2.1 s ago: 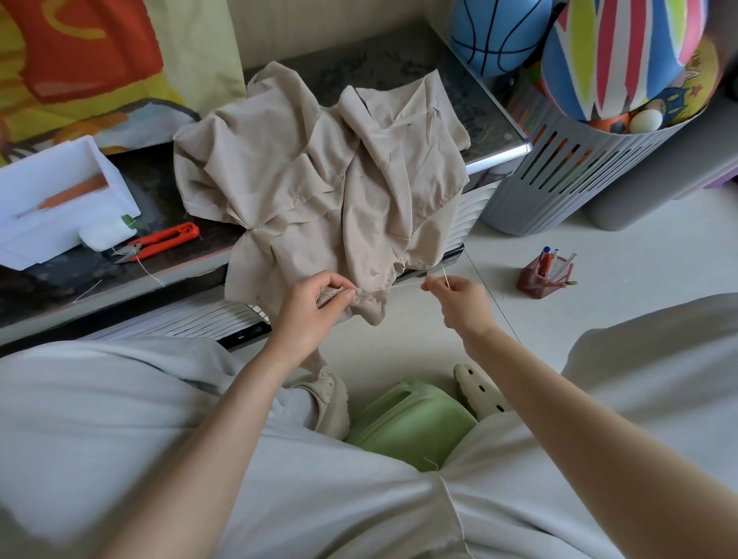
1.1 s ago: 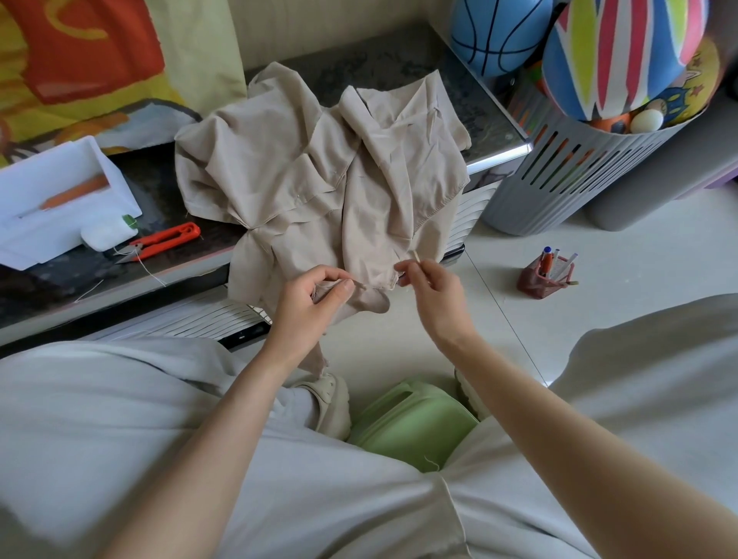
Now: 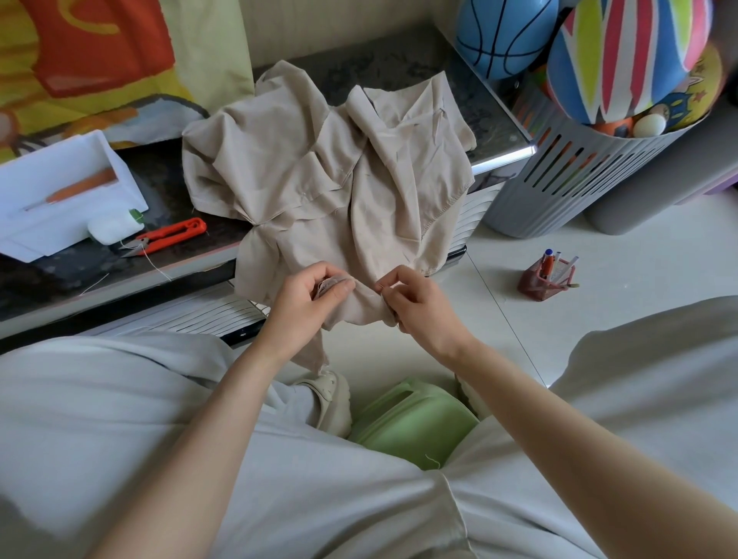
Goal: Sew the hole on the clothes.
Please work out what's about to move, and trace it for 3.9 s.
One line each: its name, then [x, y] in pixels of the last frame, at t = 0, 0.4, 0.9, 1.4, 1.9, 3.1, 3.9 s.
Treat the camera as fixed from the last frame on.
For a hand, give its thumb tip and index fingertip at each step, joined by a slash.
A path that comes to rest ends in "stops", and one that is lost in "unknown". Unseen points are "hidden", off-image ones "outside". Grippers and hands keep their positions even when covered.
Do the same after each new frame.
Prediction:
sewing needle with white thread: [385, 288] [380, 292] [374, 292] [373, 294] [365, 292] [361, 282] [362, 272]
left hand: [355, 280]/[355, 284] [350, 274]/[357, 278] [341, 269]/[348, 273] [342, 268]/[350, 271] [347, 272]/[355, 277] [352, 281]/[358, 284] [355, 285]/[364, 290]
right hand: [386, 289]/[379, 296] [383, 295]/[374, 302] [376, 293]/[370, 305] [379, 296]/[371, 305] [368, 292]/[362, 300] [363, 286]/[367, 296] [359, 271]/[356, 275]

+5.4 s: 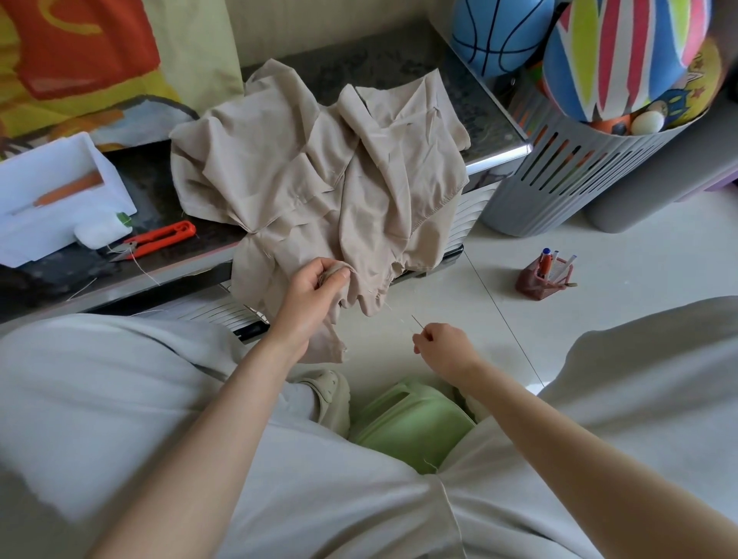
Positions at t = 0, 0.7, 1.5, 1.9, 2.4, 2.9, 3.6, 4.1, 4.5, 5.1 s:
sewing needle with white thread: [419, 324] [364, 284] [392, 285] [371, 290] [369, 294] [366, 289] [354, 281] [364, 284] [366, 282] [404, 244]
left hand: [344, 270]/[348, 277] [356, 279]/[359, 284] [355, 284]/[358, 292] [348, 280]/[350, 284] [346, 278]/[347, 283] [357, 286]/[360, 290] [349, 277]/[355, 283] [361, 282]/[365, 293] [361, 285]/[365, 295] [364, 296]/[367, 301]
right hand: [420, 334]/[420, 350] [364, 286]/[358, 294] [381, 287]/[388, 304] [385, 295]/[368, 301] [381, 300]/[362, 306] [371, 291]/[362, 300] [360, 297]/[353, 307] [369, 292]/[369, 286] [375, 280]/[372, 276] [402, 245]/[402, 254]

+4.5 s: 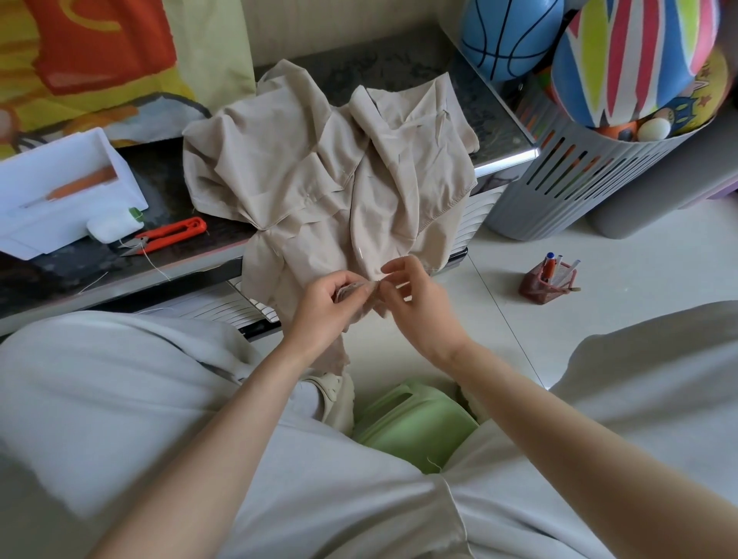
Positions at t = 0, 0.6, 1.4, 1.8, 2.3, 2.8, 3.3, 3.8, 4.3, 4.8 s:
sewing needle with white thread: [375, 281] [413, 244] [444, 302] [450, 314] [447, 288] [401, 271] [406, 282] [397, 272] [405, 273] [412, 271]
left hand: [370, 284]/[373, 294] [372, 295]/[375, 300] [356, 282]/[360, 288] [355, 280]/[358, 286] [357, 280]/[360, 287] [361, 287]/[357, 300] [349, 294]/[353, 297] [342, 276]/[349, 280] [316, 300]/[327, 307] [296, 293]/[317, 283]
right hand: [384, 280]/[380, 275] [411, 245]/[411, 254] [431, 307]/[439, 319] [446, 318]/[456, 338] [440, 283]/[426, 291] [395, 276]/[388, 292] [386, 281]/[399, 299] [383, 276]/[386, 284] [391, 282]/[395, 293] [401, 277]/[402, 290]

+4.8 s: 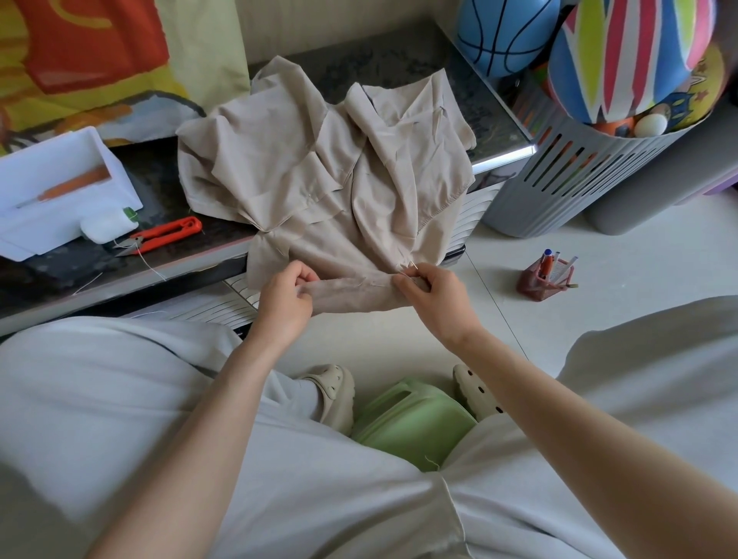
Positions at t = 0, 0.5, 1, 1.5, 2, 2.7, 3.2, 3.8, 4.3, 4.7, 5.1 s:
sewing needle with white thread: [409, 270] [422, 257] [427, 249] [427, 256] [422, 255] [411, 272] [392, 279] [399, 273] [368, 265] [373, 279] [366, 279]
left hand: [294, 292]/[314, 282] [282, 278]/[314, 278] [335, 289]/[330, 293] [308, 251]/[312, 262] [284, 255]/[302, 248] [351, 279]/[349, 278] [330, 264]/[331, 281] [343, 277]/[349, 286] [350, 281]/[355, 283] [348, 274]/[348, 279] [346, 273]/[346, 282]
right hand: [399, 276]/[400, 288] [407, 262]/[406, 278] [414, 259]/[411, 273] [417, 263]/[416, 276] [408, 259]/[411, 272] [397, 272]/[400, 285] [381, 282]/[398, 301] [405, 278]/[385, 280] [378, 267]/[377, 275] [380, 283]/[372, 288] [378, 287]/[370, 291]

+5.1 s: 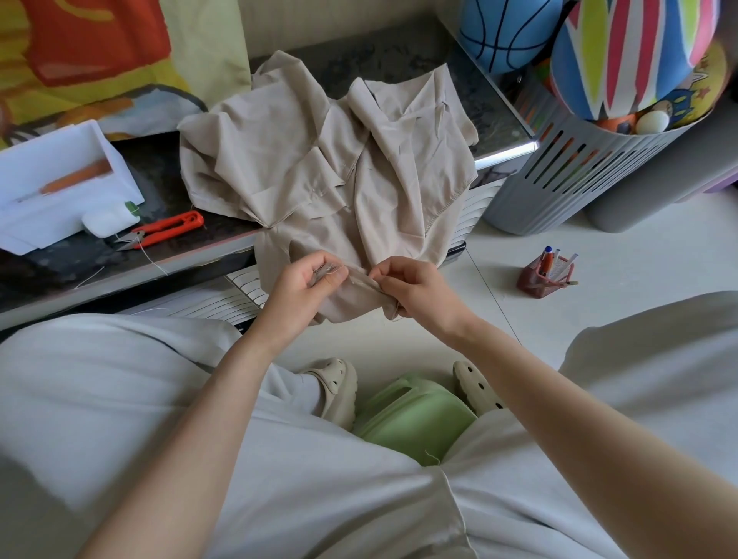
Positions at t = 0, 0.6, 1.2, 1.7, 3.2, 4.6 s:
sewing needle with white thread: [368, 274] [361, 269] [367, 271] [372, 270] [442, 251] [361, 279]
left hand: [348, 268]/[348, 277] [357, 267]/[367, 275] [351, 267]/[363, 268] [353, 275]/[361, 280] [343, 278]/[337, 290] [358, 284]/[356, 297]
right hand: [380, 282]/[372, 286] [366, 277]/[362, 289] [367, 276]/[365, 288] [371, 274]/[361, 272] [436, 250]/[434, 256] [360, 281]/[360, 283]

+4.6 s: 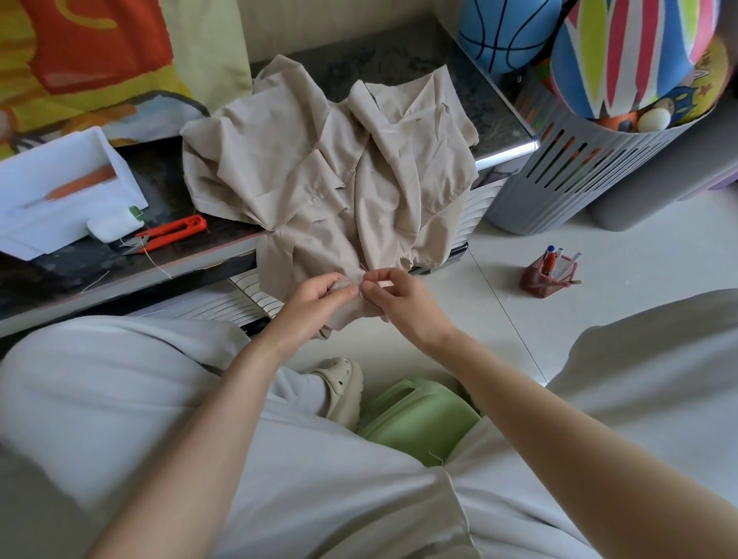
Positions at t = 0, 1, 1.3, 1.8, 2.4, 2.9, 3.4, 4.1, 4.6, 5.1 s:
sewing needle with white thread: [363, 280] [382, 272] [368, 294] [366, 293] [365, 288] [357, 279] [368, 284] [370, 287] [417, 247] [407, 301]
left hand: [360, 285]/[358, 299] [355, 277]/[354, 285] [349, 277]/[349, 285] [349, 278]/[350, 281] [359, 283]/[358, 283] [354, 279]/[355, 284] [359, 285]/[361, 286] [363, 289]/[367, 290] [350, 281]/[353, 284] [345, 273]/[348, 276]
right hand: [362, 282]/[362, 284] [395, 279]/[368, 283] [382, 300]/[361, 306] [378, 299]/[358, 307] [371, 292]/[356, 306] [371, 292]/[356, 296] [377, 281]/[383, 278] [371, 286]/[363, 304] [419, 247]/[416, 252] [414, 306]/[408, 314]

